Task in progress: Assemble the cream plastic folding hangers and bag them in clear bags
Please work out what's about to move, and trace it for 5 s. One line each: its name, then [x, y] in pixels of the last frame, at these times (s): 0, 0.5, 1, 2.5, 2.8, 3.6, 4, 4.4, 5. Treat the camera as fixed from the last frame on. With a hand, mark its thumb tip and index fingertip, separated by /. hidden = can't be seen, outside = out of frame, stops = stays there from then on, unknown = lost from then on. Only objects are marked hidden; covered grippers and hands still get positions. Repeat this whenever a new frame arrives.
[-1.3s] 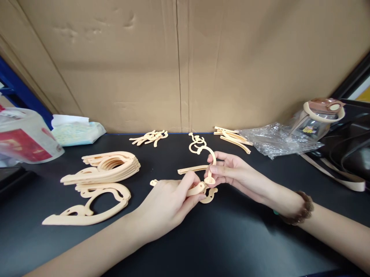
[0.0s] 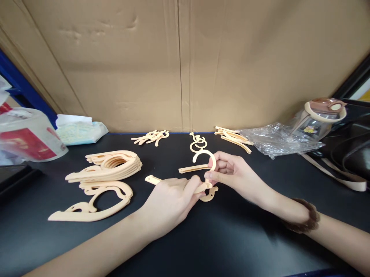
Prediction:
cream hanger hook: [210, 159] [194, 135] [176, 137] [186, 152] [189, 154] [193, 163] [201, 171] [196, 165] [198, 167]
cream hanger arm: [178, 183] [172, 183] [165, 183] [163, 203] [164, 207] [166, 211] [181, 222] [168, 206] [163, 215]
cream hanger arm: [194, 168] [202, 167] [205, 159] [224, 183] [213, 188] [209, 192] [217, 185] [211, 183] [212, 189]
left hand: [199, 189]/[195, 195] [182, 166]/[185, 156] [185, 160]/[180, 158] [193, 172]/[198, 171] [195, 174]/[201, 173] [198, 190]/[207, 192] [212, 211]/[218, 222] [200, 181]/[198, 196] [199, 187]/[208, 201]
right hand: [203, 176]/[213, 171] [213, 161]/[211, 160] [214, 160]/[213, 160] [208, 173]/[201, 179] [202, 189]/[203, 192] [203, 198]/[203, 196] [206, 176]/[218, 185] [205, 187]/[208, 192] [206, 197]/[206, 201]

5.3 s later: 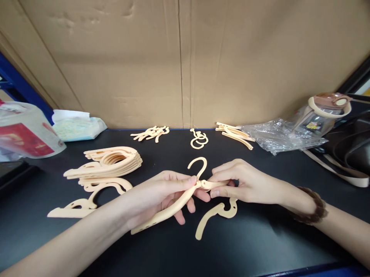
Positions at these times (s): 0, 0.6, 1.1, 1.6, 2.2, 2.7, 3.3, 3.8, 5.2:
cream hanger hook: [201, 164] [197, 160] [198, 156] [195, 146] [217, 139] [224, 145] [221, 145] [220, 145] [223, 146]
cream hanger arm: [166, 213] [168, 212] [179, 197] [186, 191] [198, 166] [210, 170] [210, 171] [208, 172] [205, 171]
cream hanger arm: [215, 185] [213, 187] [209, 182] [211, 171] hidden hidden hidden [261, 168] [254, 168]
cream notched hanger end piece: [193, 185] [193, 185] [193, 185] [193, 185] [193, 185] [193, 185] [193, 185] [200, 189] [183, 175]
left hand: [203, 180]/[213, 197] [203, 182]/[207, 200] [201, 173]/[208, 187] [202, 176]/[207, 172] [187, 169]/[190, 171] [195, 179]/[200, 172] [205, 195]/[203, 187] [197, 191]/[200, 194] [196, 178]/[180, 185]
right hand: [211, 196]/[206, 198] [208, 193]/[206, 198] [203, 187]/[208, 195] [209, 171]/[216, 182] [219, 159]/[221, 157] [232, 158]/[234, 160] [224, 160]/[227, 163] [214, 162]/[212, 163] [204, 174]/[205, 175]

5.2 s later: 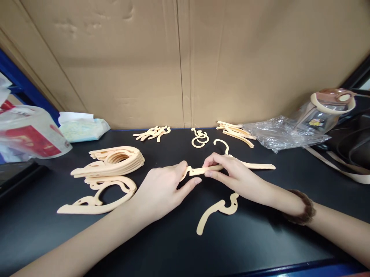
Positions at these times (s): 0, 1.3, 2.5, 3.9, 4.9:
cream hanger hook: [223, 144] [227, 142] [200, 163] hidden [177, 164]
cream hanger arm: [205, 169] [205, 171] [193, 179] hidden [164, 164]
cream hanger arm: [253, 165] [257, 169] [221, 164] [194, 187] [203, 183]
cream notched hanger end piece: [184, 173] [184, 178] hidden hidden [175, 155]
cream notched hanger end piece: [219, 205] [219, 205] [219, 205] [225, 206] [225, 170]
left hand: [197, 176]/[181, 182] [186, 176]/[181, 179] [178, 176]/[194, 180] [191, 170]/[196, 168] [212, 185]/[208, 185]
right hand: [205, 172]/[206, 173] [204, 174]/[207, 173] [213, 179]/[210, 162] [218, 192]/[234, 185] [219, 174]/[223, 173]

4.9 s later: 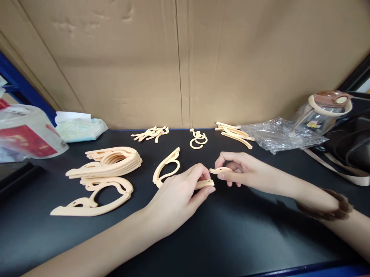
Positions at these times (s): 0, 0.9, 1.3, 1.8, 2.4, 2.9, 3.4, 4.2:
cream hanger hook: [175, 165] [173, 159] [176, 159] [184, 163] [200, 158] [193, 155] [204, 161] [203, 171]
cream hanger arm: [161, 165] [154, 162] [146, 165] [152, 169] [163, 167] [156, 167] [191, 179] [202, 185]
cream hanger arm: [201, 184] [198, 183] [199, 187] [202, 189] [219, 179] [220, 181] [223, 170] [216, 170]
cream notched hanger end piece: [173, 155] [161, 146] [147, 152] [153, 155] [163, 161] [159, 164] hidden hidden
cream notched hanger end piece: [223, 171] [220, 180] [225, 182] [232, 183] [226, 160] [224, 170] [226, 159] hidden
left hand: [210, 187]/[206, 186] [212, 185]/[213, 181] [212, 190]/[211, 191] [215, 191]/[209, 194] [201, 184]/[207, 181] [197, 177]/[198, 169] [183, 178]/[196, 159] [188, 183]/[206, 161]
right hand: [216, 176]/[220, 175] [215, 182]/[221, 185] [216, 191]/[223, 189] [218, 199]/[224, 193] [237, 169]/[235, 177] [227, 174]/[221, 171] [233, 156]/[223, 156] [215, 189]/[209, 168]

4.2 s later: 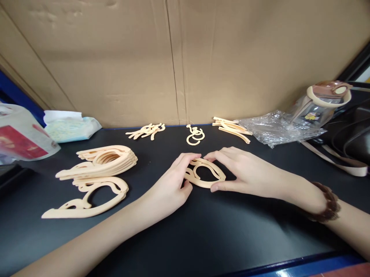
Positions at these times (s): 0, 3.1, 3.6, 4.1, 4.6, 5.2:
cream hanger hook: [193, 139] [193, 139] [188, 142] [222, 201] stops
right hand: [212, 186]/[206, 165] [215, 171]/[208, 160] [217, 168]/[211, 157] [216, 171]/[209, 160] [216, 171]/[209, 162] [232, 149]/[230, 140]

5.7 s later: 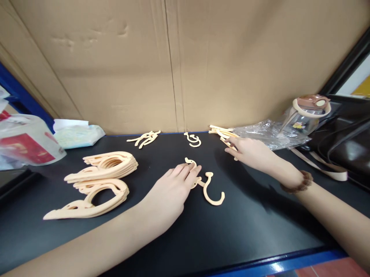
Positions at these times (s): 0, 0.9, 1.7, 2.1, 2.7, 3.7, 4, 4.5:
cream notched hanger end piece: [191, 165] [192, 181] stops
cream notched hanger end piece: [195, 183] [184, 192] stops
cream hanger arm: [228, 144] [214, 170] [214, 170] [214, 170] [214, 170] [201, 174] stops
cream hanger arm: hidden [222, 135] [219, 167] [219, 167] [219, 167] [205, 169] [204, 170] [202, 168]
left hand: [172, 192]/[199, 170] [179, 177]/[194, 170] [181, 176]/[193, 172] [179, 177]/[192, 171] [182, 179]/[193, 174] [179, 174]/[188, 170] [187, 177]/[190, 163] [185, 172]/[189, 166]
right hand: [228, 148]/[227, 144] [223, 143]/[223, 136] [220, 147]/[220, 144] [224, 133]/[221, 129] [217, 134]/[215, 135] [211, 174]/[201, 167] [209, 177]/[200, 163] [217, 183]/[213, 172]

